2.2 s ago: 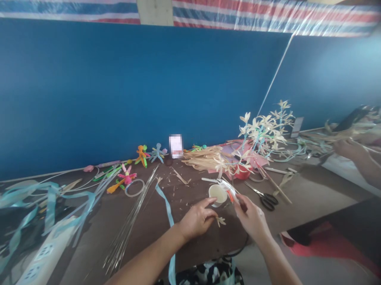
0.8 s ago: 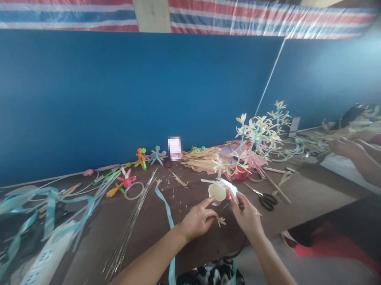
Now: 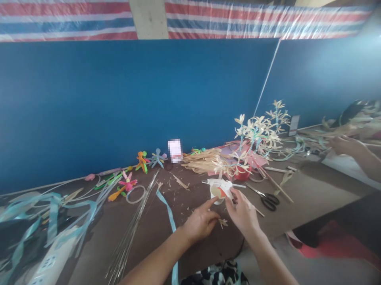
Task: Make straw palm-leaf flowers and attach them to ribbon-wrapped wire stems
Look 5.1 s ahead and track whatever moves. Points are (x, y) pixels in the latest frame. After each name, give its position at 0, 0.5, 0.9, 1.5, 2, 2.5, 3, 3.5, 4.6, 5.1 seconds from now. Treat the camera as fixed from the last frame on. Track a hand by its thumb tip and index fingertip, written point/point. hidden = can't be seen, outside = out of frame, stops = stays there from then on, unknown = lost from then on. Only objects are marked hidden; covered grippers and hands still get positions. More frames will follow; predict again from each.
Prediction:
white hot glue gun: (223, 187) (222, 187) (226, 187) (220, 187) (212, 189) (215, 187) (216, 187) stops
small straw flower: (223, 222) (222, 222) (223, 222) (220, 225) (218, 213) (217, 207) (214, 201) (216, 198) stops
white paper cup: (217, 194) (216, 194) (217, 193) (227, 187) stops
left hand: (215, 221)/(222, 221) (215, 221)/(221, 220) (215, 221)/(222, 221) (213, 224)/(219, 224) (214, 215)/(219, 214) (218, 212)/(219, 210) (218, 206)/(219, 205) stops
right hand: (229, 199)/(230, 190) (228, 199)/(230, 190) (234, 200)/(233, 192) (227, 194)/(222, 194) (221, 198)/(221, 193) (220, 197)/(220, 197) (223, 195)/(222, 194) (225, 192)/(224, 193) (242, 184)/(247, 172) (232, 173)/(240, 169)

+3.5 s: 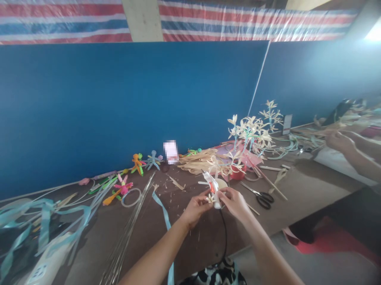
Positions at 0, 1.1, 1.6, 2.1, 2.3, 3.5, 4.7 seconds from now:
white hot glue gun: (213, 188) (214, 188) (213, 187) (214, 187) (214, 186) (226, 175) (229, 171)
small straw flower: (211, 199) (211, 198) (210, 199) (211, 198) (212, 196) (225, 182) (216, 180)
white paper cup: (221, 186) (221, 186) (221, 186) (221, 186) (221, 186) (232, 185) (231, 189)
red thread spool: (236, 172) (238, 172) (230, 169) (225, 170) stops
left hand: (214, 205)/(215, 203) (214, 205)/(216, 204) (214, 205)/(215, 204) (214, 204)/(216, 203) (215, 203)/(216, 201) (225, 188)/(226, 187) (218, 186)/(217, 186)
right hand: (220, 193)/(220, 194) (237, 183)/(242, 172) (227, 173)/(236, 169) unknown

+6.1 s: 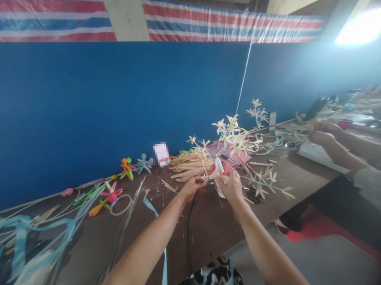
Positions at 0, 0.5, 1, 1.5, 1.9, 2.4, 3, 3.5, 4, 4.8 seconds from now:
small straw flower: (206, 179) (205, 179) (195, 176) (169, 200) (163, 218) (162, 224) (166, 230) (158, 217) (158, 213) (166, 218)
white paper cup: (221, 188) (222, 187) (221, 187) (207, 196) stops
left hand: (208, 183)/(207, 183) (207, 183)/(207, 183) (199, 180)/(199, 179) (173, 206)/(173, 206) (167, 224)/(169, 221) (166, 228)/(168, 222) (165, 229)/(168, 231) (162, 222)/(164, 226) (162, 220)/(164, 217) (169, 227)/(171, 224)
right hand: (222, 177)/(226, 168) (222, 181)/(226, 171) (217, 191)/(220, 180) (176, 205)/(176, 210) (170, 220)/(172, 224) (168, 225)/(169, 226) (169, 227)/(169, 228) (167, 228)/(162, 229) (172, 219)/(171, 219) (170, 223)/(170, 222)

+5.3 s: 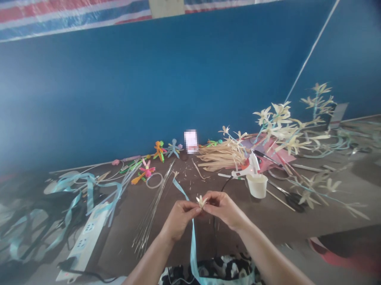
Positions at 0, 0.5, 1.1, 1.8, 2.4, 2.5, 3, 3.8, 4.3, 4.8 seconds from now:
white hot glue gun: (252, 166) (252, 166) (252, 165) (250, 183) (224, 202) stops
small straw flower: (201, 202) (196, 193) (206, 195) (195, 184) (189, 186) stops
left hand: (201, 209)/(204, 210) (198, 201)/(198, 201) (207, 202)/(207, 203) (196, 190)/(197, 190) (190, 194)/(190, 194) stops
right hand: (204, 206)/(204, 205) (236, 187)/(234, 180) (248, 170)/(242, 169) (245, 196)/(240, 197) (229, 222)/(226, 218) (228, 221)/(225, 215) (227, 221)/(223, 211) (227, 218)/(224, 215) (228, 219)/(228, 222) (231, 219)/(230, 219)

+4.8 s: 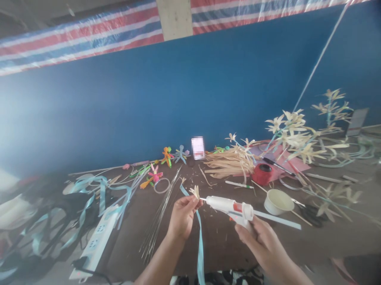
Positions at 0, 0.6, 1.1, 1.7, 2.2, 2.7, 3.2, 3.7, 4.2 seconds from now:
white hot glue gun: (232, 209) (230, 200) (228, 204) (235, 207) (243, 205) (271, 204) (261, 199) (236, 193) (229, 191)
small straw flower: (195, 192) (204, 195) (202, 198) (205, 203) (203, 204) (203, 203) (206, 202) (223, 214) (224, 217)
left hand: (197, 200)/(197, 200) (207, 203)/(209, 202) (206, 206)/(207, 206) (206, 208)/(206, 207) (203, 210)/(204, 207) (203, 211)/(203, 207) (207, 210)/(208, 208) (225, 224)/(225, 224) (225, 227)/(224, 225)
right hand: (240, 228)/(238, 229) (218, 209)/(214, 203) (214, 214)/(210, 204) (223, 217)/(218, 208) (235, 216)/(234, 220) (261, 211)/(261, 207) (251, 205)/(253, 204) (234, 200)/(230, 195) (229, 198)/(223, 194)

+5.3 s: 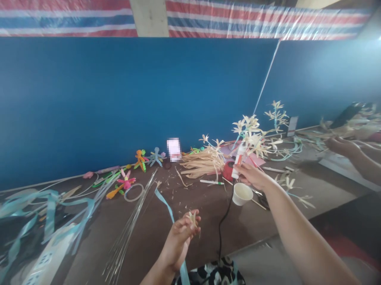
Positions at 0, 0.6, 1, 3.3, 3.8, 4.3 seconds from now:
white hot glue gun: (239, 161) (239, 166) (236, 166) (229, 169) stops
small straw flower: (192, 219) (192, 220) (192, 221) (194, 219) (185, 207) (178, 212)
left hand: (194, 225)/(193, 227) (193, 227)/(193, 229) (193, 228)/(193, 230) (195, 226)/(195, 227) (187, 214)/(187, 215) (183, 219)/(182, 218)
right hand: (235, 166)/(240, 169) (236, 172)/(241, 173) (233, 173)/(238, 176) (232, 177)/(234, 176) (215, 199)/(213, 202) (187, 218)/(185, 219)

